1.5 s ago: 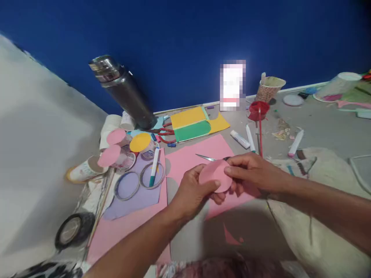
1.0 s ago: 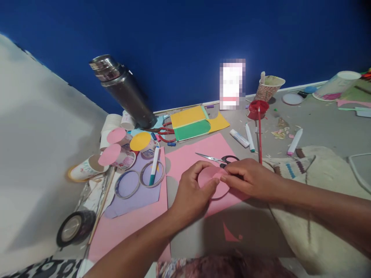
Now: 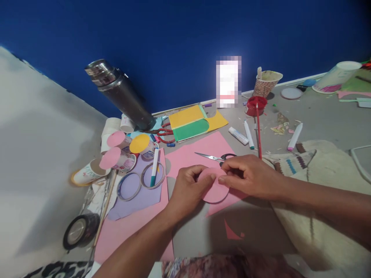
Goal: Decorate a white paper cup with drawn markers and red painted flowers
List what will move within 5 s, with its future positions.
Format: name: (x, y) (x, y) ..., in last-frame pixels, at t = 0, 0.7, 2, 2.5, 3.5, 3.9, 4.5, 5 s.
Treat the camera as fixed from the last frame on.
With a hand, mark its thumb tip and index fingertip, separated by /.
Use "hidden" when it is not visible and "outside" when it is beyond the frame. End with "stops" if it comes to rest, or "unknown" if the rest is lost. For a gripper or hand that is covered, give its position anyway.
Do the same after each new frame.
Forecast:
pink paper circle: (214, 185) (211, 178) (219, 191) (219, 189) (219, 191) (222, 190) (216, 184) (216, 179)
left hand: (216, 175)/(216, 181) (211, 167)/(208, 169) (221, 179)/(217, 183) (217, 174)/(212, 181) (217, 177)/(213, 183) (215, 172)/(213, 179) (214, 172)/(207, 182) (214, 170)/(206, 174)
right hand: (218, 178)/(230, 181) (220, 171)/(239, 176) (220, 176)/(225, 183) (225, 176)/(226, 182) (222, 178)/(225, 184) (226, 175)/(231, 184) (222, 164)/(226, 173) (224, 159)/(228, 168)

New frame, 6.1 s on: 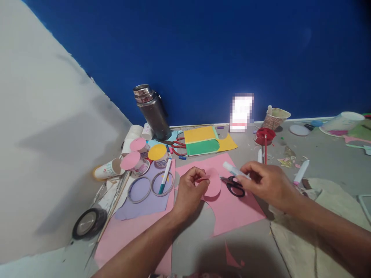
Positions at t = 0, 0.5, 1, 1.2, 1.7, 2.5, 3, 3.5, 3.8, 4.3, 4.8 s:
pink paper circle: (210, 185) (215, 190) (215, 191) (215, 192) (218, 191) (217, 192) (221, 195) (220, 199) (223, 199) stops
white and blue glue tube: (235, 171) (231, 184) (231, 184) (233, 185) (229, 189) (233, 191) (231, 189) (231, 190) (233, 190) (232, 193) (236, 185)
left hand: (209, 182)/(205, 182) (213, 190)/(219, 175) (216, 191)/(221, 172) (217, 192)/(220, 173) (218, 181)/(218, 178) (215, 181)/(216, 184) (217, 183)/(220, 186) (217, 185)/(219, 188) (219, 185)/(220, 187) (219, 186)/(217, 191) (220, 187)/(217, 192)
right hand: (237, 175)/(242, 179) (230, 186)/(229, 187) (228, 186)/(229, 189) (229, 186)/(230, 187) (234, 189)/(229, 186) (233, 192)/(231, 191) (234, 188)/(233, 191) (234, 189)/(230, 189) (235, 188)/(237, 194) (235, 191)/(231, 190) (236, 182)/(237, 188)

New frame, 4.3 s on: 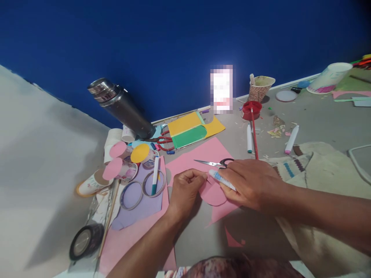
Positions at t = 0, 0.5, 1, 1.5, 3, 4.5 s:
pink paper circle: (213, 190) (215, 189) (211, 187) (215, 191) (214, 187) (216, 183)
white and blue glue tube: (222, 180) (224, 171) (223, 179) (225, 183) (228, 152) (234, 164)
left hand: (207, 175)/(207, 180) (209, 176)/(208, 182) (203, 172)/(200, 180) (208, 176)/(206, 184) (207, 173)/(203, 181) (214, 179)/(206, 170)
right hand: (225, 176)/(221, 177) (224, 168)/(227, 173) (225, 176)/(221, 178) (226, 179)/(229, 184) (225, 153)/(217, 145) (220, 173)/(229, 178)

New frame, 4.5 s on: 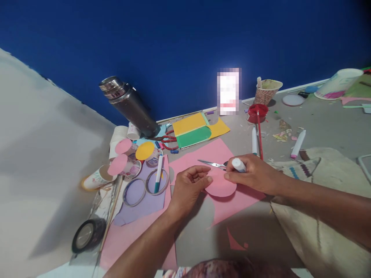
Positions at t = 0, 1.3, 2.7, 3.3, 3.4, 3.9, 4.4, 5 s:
pink paper circle: (220, 183) (223, 196) (223, 194) (222, 193) (222, 194) (222, 192) (221, 190) (218, 180)
white and blue glue tube: (239, 165) (237, 173) (240, 170) (238, 173) (238, 173) (239, 172) (239, 174) (240, 168)
left hand: (219, 179)/(210, 170) (219, 186)/(214, 183) (219, 183)/(214, 189) (219, 184)/(213, 194) (219, 184)/(213, 194) (214, 178)/(214, 188) (215, 178)/(218, 186) (215, 178)/(217, 177)
right hand: (225, 174)/(233, 179) (217, 183)/(229, 186) (224, 179)/(235, 185) (225, 181)/(235, 186) (225, 181)/(235, 186) (223, 180)/(236, 185) (223, 179)/(240, 182) (225, 173)/(235, 178)

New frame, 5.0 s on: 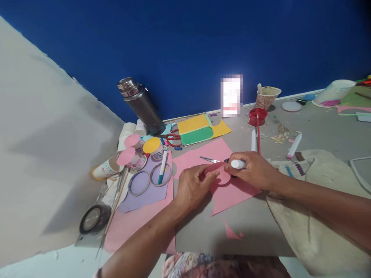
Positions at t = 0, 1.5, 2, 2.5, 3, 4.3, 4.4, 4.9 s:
pink paper circle: (218, 175) (222, 184) (225, 183) (220, 189) (209, 190) (210, 198) (211, 198) (207, 195)
white and blue glue tube: (238, 164) (251, 161) (249, 158) (235, 166) (227, 174) (227, 182) (228, 182) (230, 177)
left hand: (215, 172)/(217, 172) (220, 181)/(214, 184) (222, 182)/(215, 177) (220, 178)/(216, 179) (213, 180)/(212, 179) (216, 185)/(211, 189) (216, 187)/(212, 190) (214, 181)/(209, 182)
right hand: (224, 168)/(234, 173) (227, 176)/(228, 177) (224, 172)/(233, 175) (218, 182)/(228, 181) (220, 175)/(222, 178) (216, 179)/(225, 191) (216, 180)/(225, 191) (221, 179)/(225, 180)

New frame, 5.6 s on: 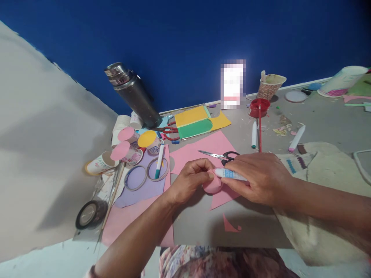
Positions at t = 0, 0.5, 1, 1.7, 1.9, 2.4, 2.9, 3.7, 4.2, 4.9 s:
pink paper circle: (212, 184) (212, 187) (222, 191) (223, 187) (224, 188) (222, 183) (225, 185) (222, 179) (220, 178) (220, 171)
white and blue glue tube: (231, 175) (231, 182) (236, 164) (237, 165) (236, 171) (239, 163) (237, 164) (238, 158) (238, 158) (238, 154)
left hand: (217, 174)/(210, 176) (220, 182)/(213, 182) (225, 188)/(215, 187) (225, 183)/(215, 185) (225, 186)/(216, 187) (232, 186)/(219, 188) (229, 181)/(217, 186) (227, 181)/(220, 183) (214, 167)/(210, 175) (215, 165)/(213, 169)
right hand: (224, 174)/(231, 177) (226, 181)/(237, 186) (226, 164)/(231, 164) (220, 180)/(237, 180) (221, 183)/(243, 181) (225, 176)/(233, 179) (226, 178)/(240, 179) (223, 172)/(237, 174) (223, 172)/(236, 174) (222, 168)/(234, 169)

